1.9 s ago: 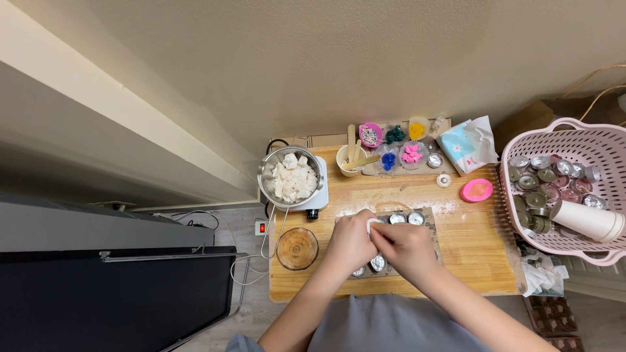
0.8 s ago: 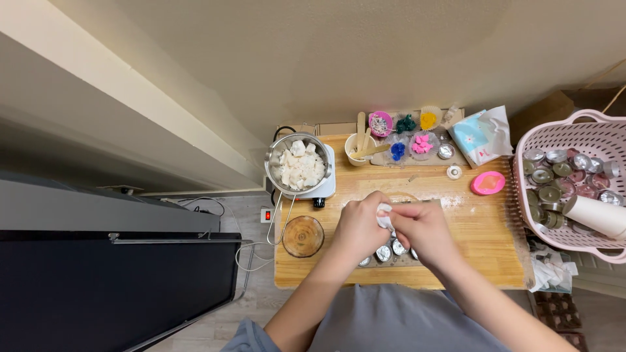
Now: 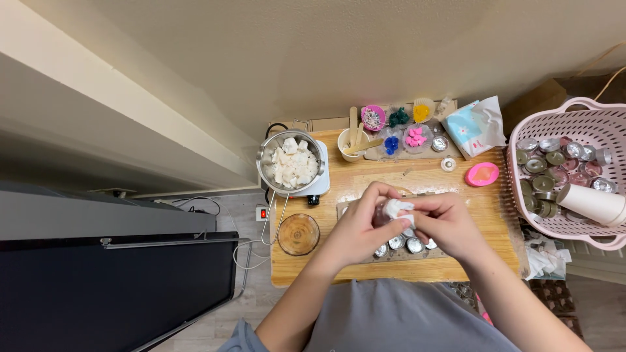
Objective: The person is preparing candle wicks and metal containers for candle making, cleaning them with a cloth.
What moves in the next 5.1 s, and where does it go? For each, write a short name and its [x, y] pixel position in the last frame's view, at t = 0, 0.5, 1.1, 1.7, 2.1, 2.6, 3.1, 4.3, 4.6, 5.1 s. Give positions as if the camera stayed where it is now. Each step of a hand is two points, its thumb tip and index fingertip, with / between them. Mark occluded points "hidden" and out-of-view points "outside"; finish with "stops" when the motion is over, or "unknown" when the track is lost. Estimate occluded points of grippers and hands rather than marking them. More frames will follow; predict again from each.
crumpled white tissue: [399, 211] [437, 197] [389, 212] [386, 226] [385, 223] [414, 195] [386, 220] [424, 217] [426, 218] [429, 218]
clear tealight cup: [383, 212] [388, 213] [386, 208] [383, 203] [383, 198] [387, 213] [380, 205] [347, 223] stops
left hand: [407, 229]/[396, 199] [383, 207]/[397, 183] [377, 208]/[379, 202] [384, 208]/[385, 215] [380, 205]/[382, 219] [377, 214]/[369, 225] [371, 214]/[372, 217] [357, 225]/[343, 231] [344, 220]/[334, 223] [348, 225]/[338, 222]
right hand: [406, 216]/[396, 207] [449, 200]/[434, 194] [410, 221]/[395, 205] [400, 232]/[394, 222] [395, 227]/[395, 218] [425, 197]/[420, 183] [408, 218]/[405, 207] [428, 225]/[427, 225] stops

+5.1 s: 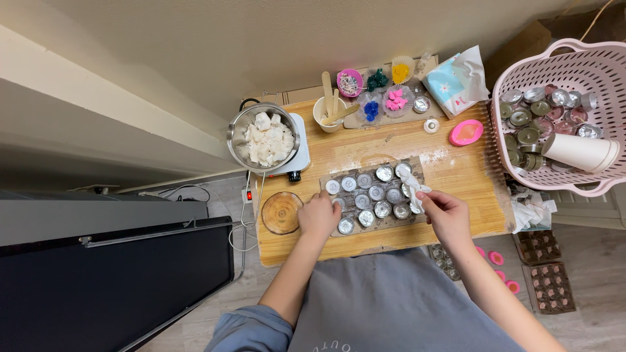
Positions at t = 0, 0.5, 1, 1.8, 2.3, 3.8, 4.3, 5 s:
crumpled white tissue: [416, 190] [416, 191] [407, 205] [379, 220] [387, 200] [368, 197] [365, 192] [363, 197]
clear tealight cup: [362, 201] [362, 201] [364, 201] [369, 214] hidden hidden hidden hidden
left hand: [336, 204]/[326, 202] [359, 213]/[362, 193] [365, 214]/[363, 189] [390, 224]/[383, 198] [389, 207]/[382, 188] [383, 199]/[373, 185] [374, 201]/[372, 188] [373, 221]/[370, 208]
right hand: [420, 197]/[418, 199] [421, 198]/[418, 200] [408, 204]/[407, 197] [383, 238]/[378, 207] [382, 212]/[379, 215] [385, 191]/[384, 180] [370, 203]/[366, 195] [396, 209]/[365, 196]

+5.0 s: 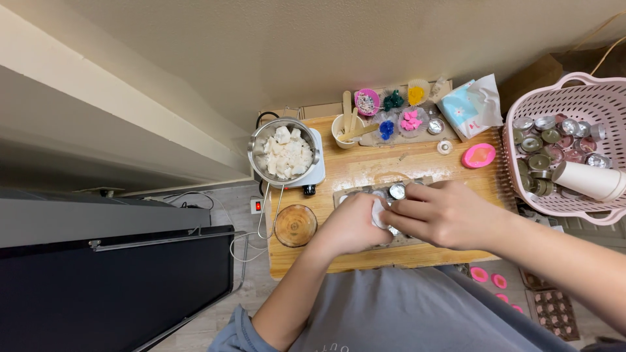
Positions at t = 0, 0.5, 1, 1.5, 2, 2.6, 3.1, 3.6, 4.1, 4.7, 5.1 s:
crumpled white tissue: [379, 212] [377, 223] [379, 214] [420, 197] [424, 214] [434, 225] [437, 232] [423, 231] [436, 216] [441, 213] [443, 207]
clear tealight cup: hidden hidden hidden [372, 210] [370, 220] hidden hidden hidden hidden hidden [374, 225]
clear tealight cup: [389, 212] [389, 212] [389, 212] [389, 212] [389, 212] [389, 212] [389, 212] [389, 212] [389, 212] [407, 216] [420, 219]
left hand: [387, 236]/[384, 223] [388, 243]/[383, 230] [382, 215]/[380, 201] [388, 218]/[376, 200] [386, 237]/[376, 216] [383, 233]/[367, 213] [387, 222]/[377, 204] [423, 234]/[428, 220] [391, 221]/[392, 206] [375, 223]/[376, 205] [422, 231]/[416, 206]
right hand: [411, 226]/[381, 212] [398, 235]/[380, 221] [384, 214]/[391, 230] [433, 199]/[437, 213] [435, 213]/[440, 228] [448, 226]/[439, 236] [450, 228]/[434, 242] [433, 227]/[420, 227] [445, 219]/[439, 214] [451, 214]/[444, 209] [454, 212]/[446, 201]

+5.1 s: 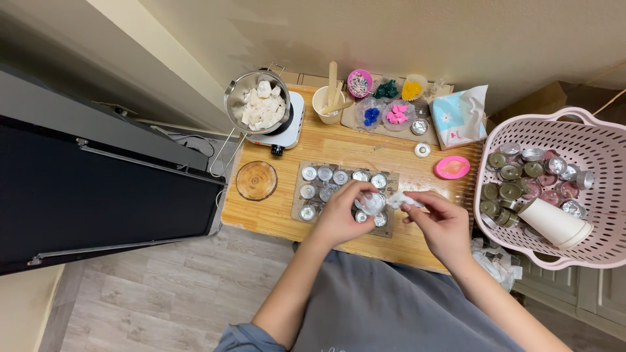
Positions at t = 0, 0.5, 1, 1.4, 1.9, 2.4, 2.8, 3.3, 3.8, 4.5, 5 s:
crumpled white tissue: [400, 199] [379, 209] [383, 203] [384, 190] [381, 188] [382, 200] [381, 197] [378, 206] [380, 207] [391, 219] [417, 194]
left hand: [372, 216]/[373, 190] [393, 221]/[390, 203] [386, 207]/[386, 196] [385, 196]/[384, 185] [380, 190]/[378, 178] [393, 210]/[391, 196] [377, 205]/[377, 190] [378, 226]/[379, 210] [387, 241]/[388, 231] [392, 226]/[388, 205] [377, 221]/[380, 197]
right hand: [408, 207]/[406, 195] [388, 222]/[385, 209] [386, 210]/[394, 202] [387, 198]/[387, 198] [386, 196]/[381, 191] [395, 215]/[383, 204] [382, 213]/[384, 199] [400, 220]/[383, 203] [399, 222]/[380, 204] [389, 225]/[383, 215] [423, 188]/[414, 202]

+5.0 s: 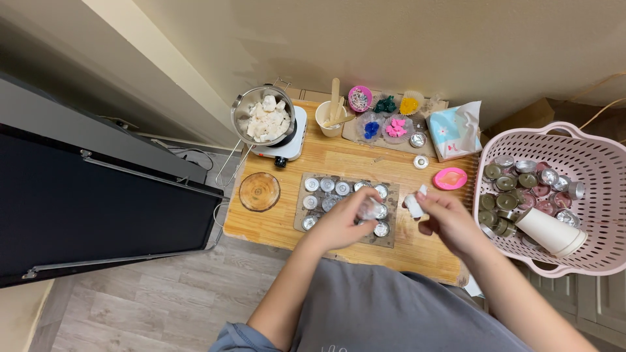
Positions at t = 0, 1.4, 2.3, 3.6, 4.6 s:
crumpled white tissue: [415, 203] [414, 223] [413, 221] [395, 217] [388, 214]
clear tealight cup: [369, 208] hidden hidden [345, 204] [345, 204]
clear tealight cup: hidden [363, 210] [371, 206] [391, 217] hidden
left hand: [377, 230]/[379, 207] [360, 216]/[353, 194] [370, 219]/[366, 200] [405, 222]/[402, 208] [389, 213]/[386, 203]
right hand: [420, 197]/[412, 211] [417, 215]/[408, 225] [417, 215]/[407, 225] [402, 228]/[405, 221] [391, 217]/[382, 219]

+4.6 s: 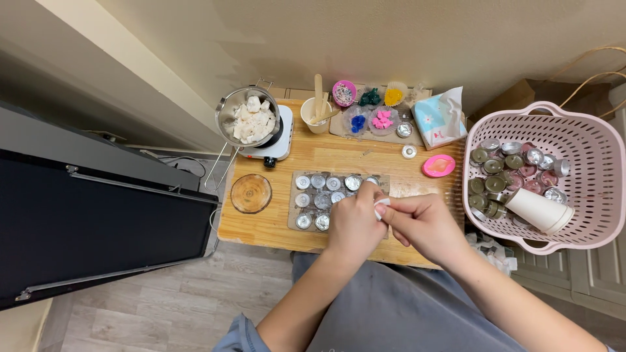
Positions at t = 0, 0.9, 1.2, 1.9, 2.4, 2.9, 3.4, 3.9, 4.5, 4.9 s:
crumpled white tissue: [380, 207] [384, 212] [381, 204] [380, 215] [390, 208] [384, 214] [415, 211] [420, 202] [390, 209] [413, 198]
clear tealight cup: hidden hidden hidden hidden hidden hidden [385, 215] [377, 203] [378, 212] [393, 205]
left hand: [381, 206]/[378, 196] [386, 217]/[382, 201] [381, 210]/[373, 199] [382, 219]/[380, 209] [388, 211]/[381, 198] [393, 220]/[391, 208] [401, 235]/[394, 217] [380, 203]/[387, 185] [390, 211]/[388, 205] [396, 207]/[395, 201]
right hand: [383, 210]/[375, 212] [395, 225]/[388, 211] [385, 218]/[385, 214] [390, 219]/[386, 207] [396, 214]/[391, 203] [395, 216]/[383, 201] [420, 222]/[404, 217] [430, 206]/[417, 195] [406, 215]/[398, 203] [404, 215]/[408, 196]

